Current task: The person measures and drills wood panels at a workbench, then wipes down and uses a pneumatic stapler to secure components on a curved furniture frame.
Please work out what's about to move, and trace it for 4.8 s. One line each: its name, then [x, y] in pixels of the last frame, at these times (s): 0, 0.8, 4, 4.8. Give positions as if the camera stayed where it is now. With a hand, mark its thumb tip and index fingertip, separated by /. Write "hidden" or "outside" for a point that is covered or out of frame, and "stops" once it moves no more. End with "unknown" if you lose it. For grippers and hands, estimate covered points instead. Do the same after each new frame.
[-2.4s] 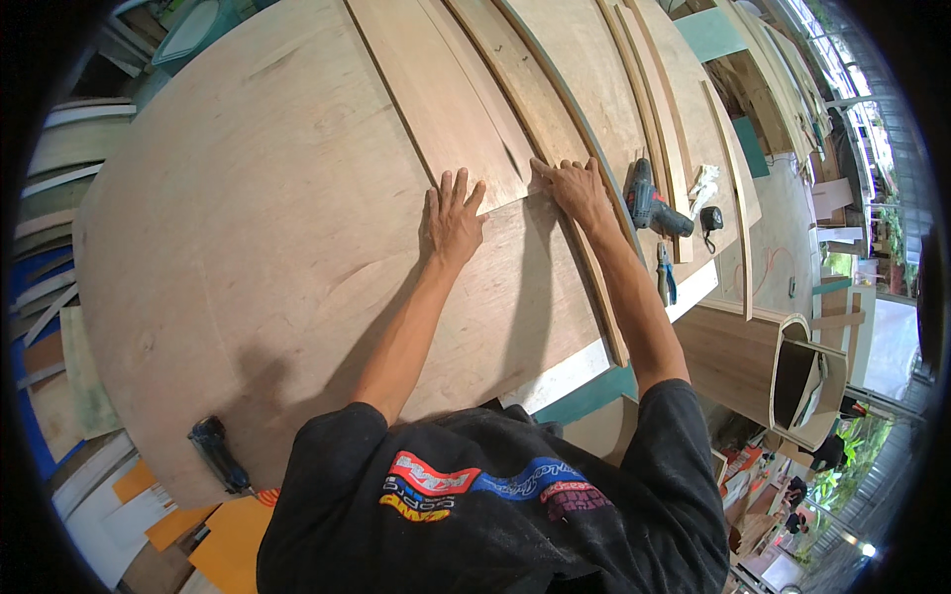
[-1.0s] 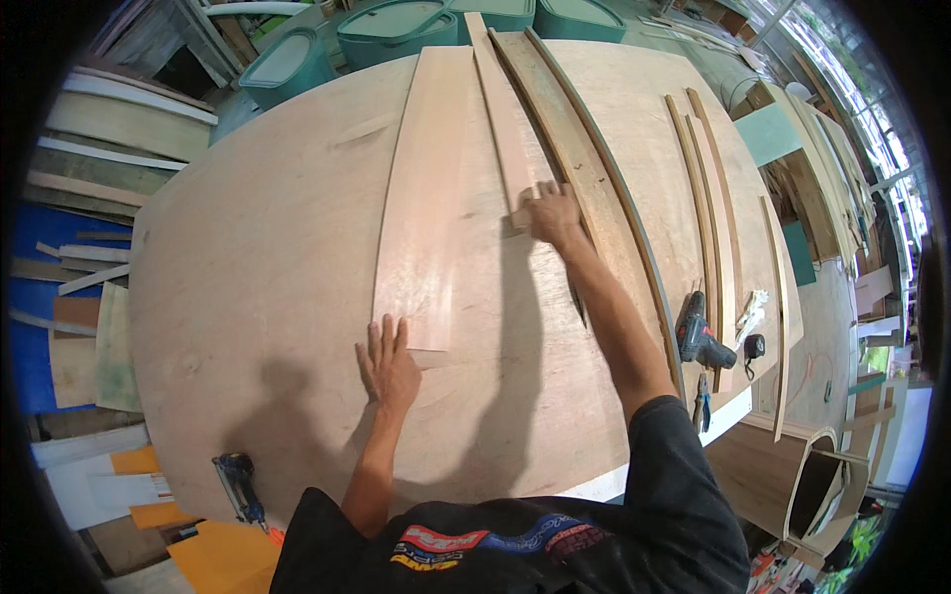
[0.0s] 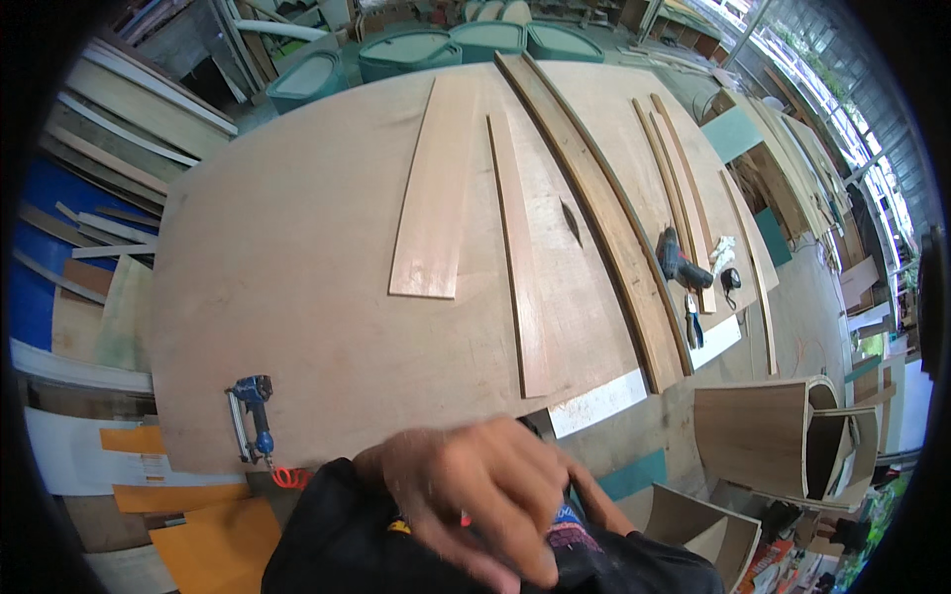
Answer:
left hand: [520, 579]/[554, 566] outside outside [475, 458]/[464, 439]
right hand: [515, 449]/[519, 455] [478, 403]/[468, 412] unknown

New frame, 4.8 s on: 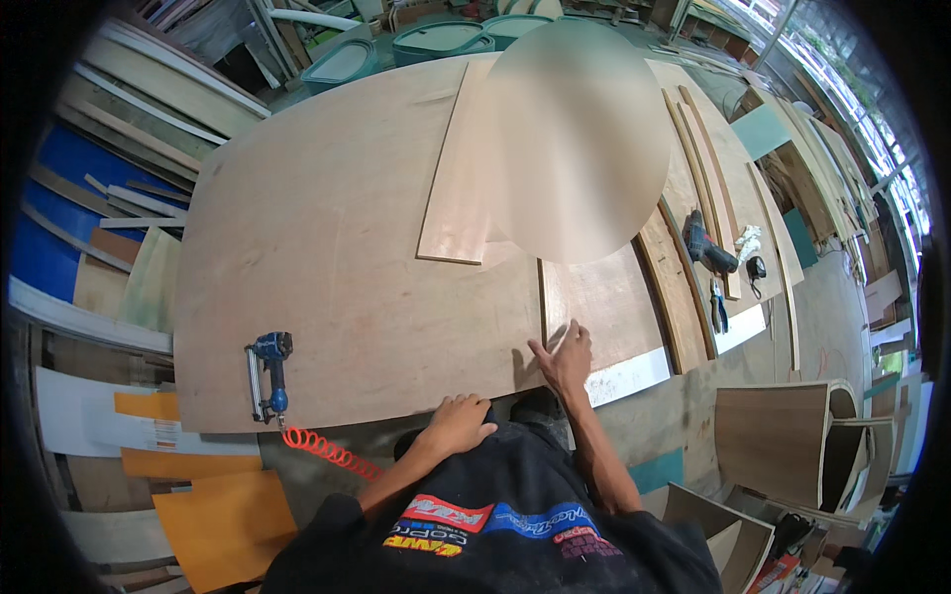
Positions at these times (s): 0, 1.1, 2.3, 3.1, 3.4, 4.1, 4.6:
narrow wooden strip: [554, 304] [578, 379] outside [625, 579] [627, 579] [628, 581] [622, 587]
left hand: [493, 426]/[484, 407] [537, 320]/[539, 328] [613, 559]/[622, 555] [594, 483]/[591, 471] [605, 501]/[602, 489] [637, 579]/[644, 574] outside/[638, 582]
right hand: [540, 343]/[568, 328] [599, 528]/[625, 507] outside [635, 570]/[623, 582] [637, 570]/[625, 578] [637, 572]/[626, 577] [627, 575]/[622, 573]

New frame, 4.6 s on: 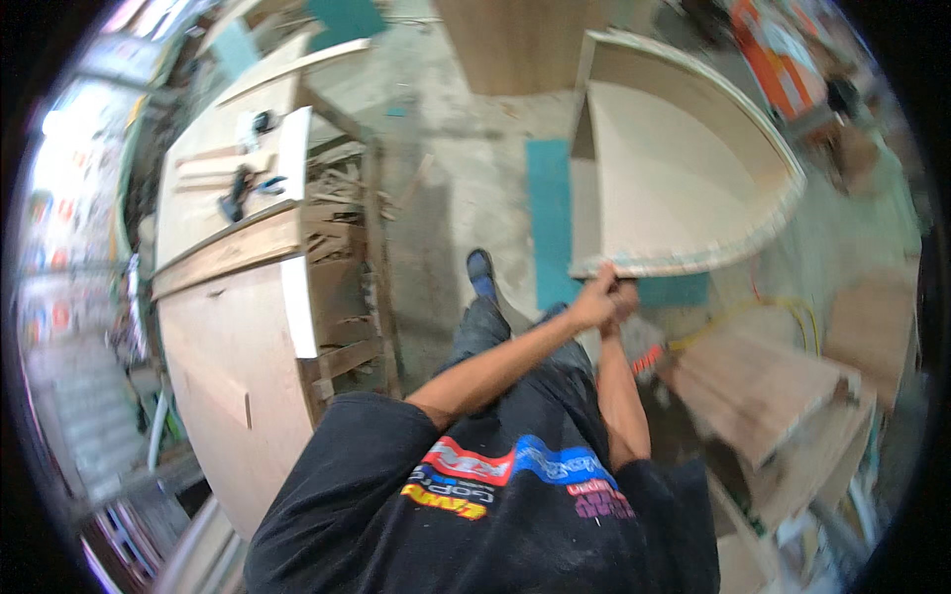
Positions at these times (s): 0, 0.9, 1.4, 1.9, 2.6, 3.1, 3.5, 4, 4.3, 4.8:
narrow wooden strip: [624, 281] [495, 253] [307, 207] [301, 233] [309, 197] [301, 197] [312, 204] [387, 199] [445, 231] [539, 216]
white plastic glue bag: [245, 128] [245, 128] [245, 128] [254, 138] [247, 119] [341, 84] [332, 64] [474, 147] [600, 297] [621, 359]
left hand: [621, 296]/[611, 264] [430, 296]/[422, 285] [335, 221]/[310, 212] [305, 219]/[299, 215] [308, 195]/[303, 192] [306, 198]/[299, 188] [327, 198]/[326, 185] [398, 212]/[407, 198] [455, 242]/[466, 229] [556, 226]/[556, 219]
right hand: [605, 272]/[607, 274] [496, 262]/[508, 254] [287, 220]/[292, 206] [249, 131]/[263, 124] [242, 117]/[242, 123] [332, 73]/[340, 85] [354, 34]/[349, 57] [528, 129]/[497, 144] [639, 282]/[605, 280] [629, 341]/[622, 330]

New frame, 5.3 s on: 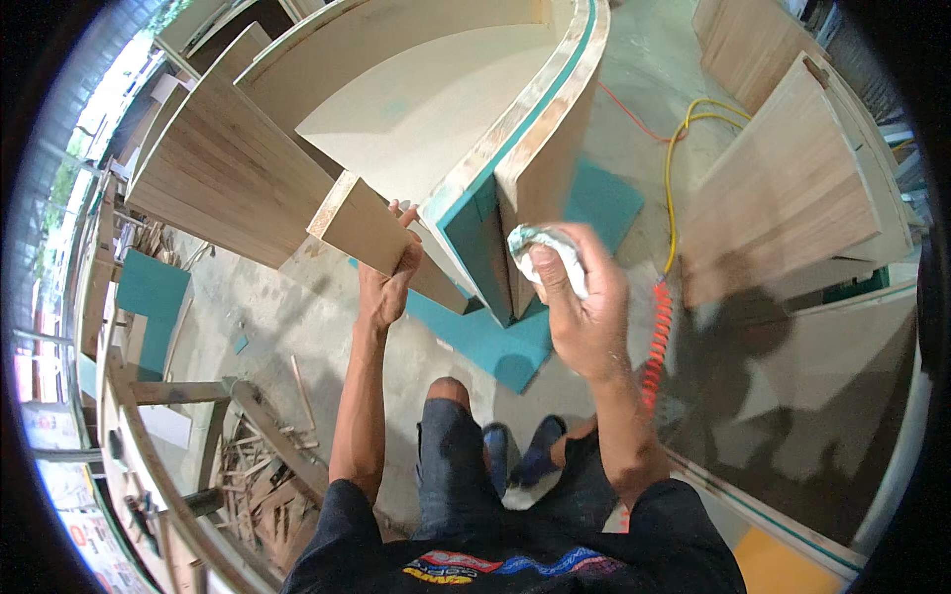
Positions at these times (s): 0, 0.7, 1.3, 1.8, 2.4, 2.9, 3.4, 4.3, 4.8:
narrow wooden strip: [383, 245] [405, 220] [404, 222] [397, 220] [389, 222] [392, 232] [400, 229] [387, 229] [366, 247]
white plastic glue bag: [547, 257] [508, 262] [495, 255] [494, 293] [501, 319] [508, 326] stops
left hand: [416, 247]/[412, 221] [423, 217]/[414, 200] [421, 212]/[411, 202] [418, 211]/[409, 204] [415, 214]/[405, 207] [413, 214]/[401, 207] [397, 211]/[395, 198] [366, 193]/[365, 186] [328, 198]/[321, 204]
right hand: [540, 249]/[540, 237] [517, 189]/[526, 193] [502, 188]/[514, 191] [490, 226]/[496, 225] [495, 269]/[498, 267] [502, 293]/[504, 292] [503, 306]/[505, 306] [504, 320]/[509, 319] [504, 322]/[507, 321]

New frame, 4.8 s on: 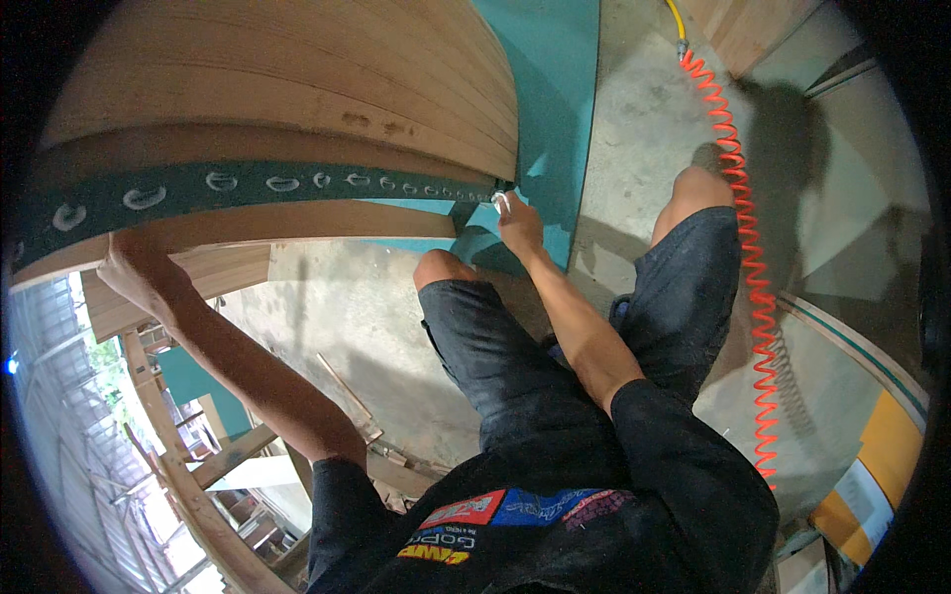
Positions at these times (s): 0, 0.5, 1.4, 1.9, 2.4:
narrow wooden strip: [223, 227] [241, 247] [150, 198] [142, 151] [145, 154]
white plastic glue bag: [501, 202] [508, 202] [501, 157] hidden hidden
left hand: [137, 221]/[142, 229] [120, 247]/[126, 251] [142, 161]/[145, 160] [150, 151]/[152, 148] [155, 156]/[155, 151]
right hand: [500, 200]/[505, 198] [507, 195]/[510, 199] [482, 137]/[476, 147] unknown

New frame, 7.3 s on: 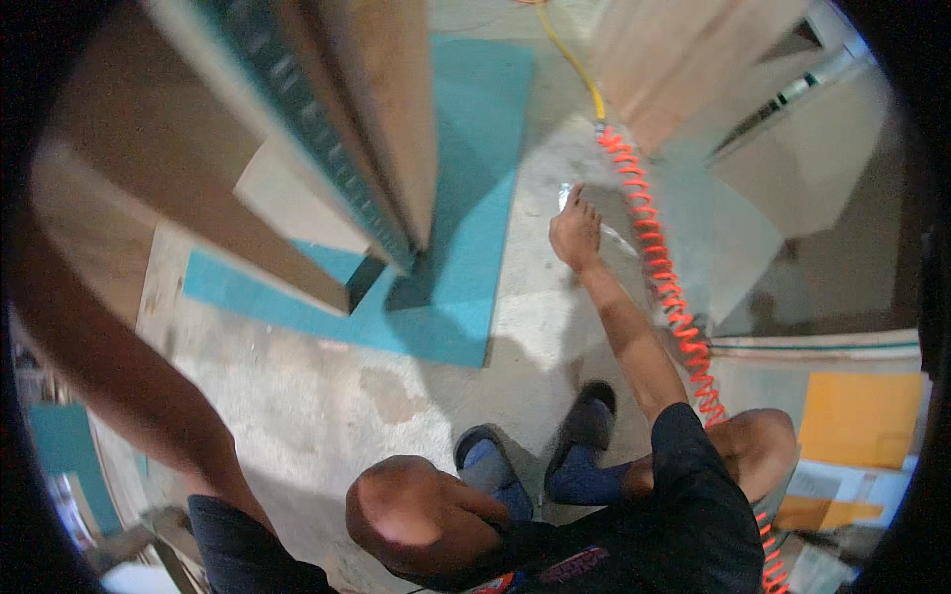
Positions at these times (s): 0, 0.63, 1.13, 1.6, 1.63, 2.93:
white plastic glue bag: [572, 203] [623, 243] stops
left hand: [102, 72]/[98, 69] outside outside unknown
right hand: [559, 216]/[583, 183] [634, 342]/[630, 348] unknown

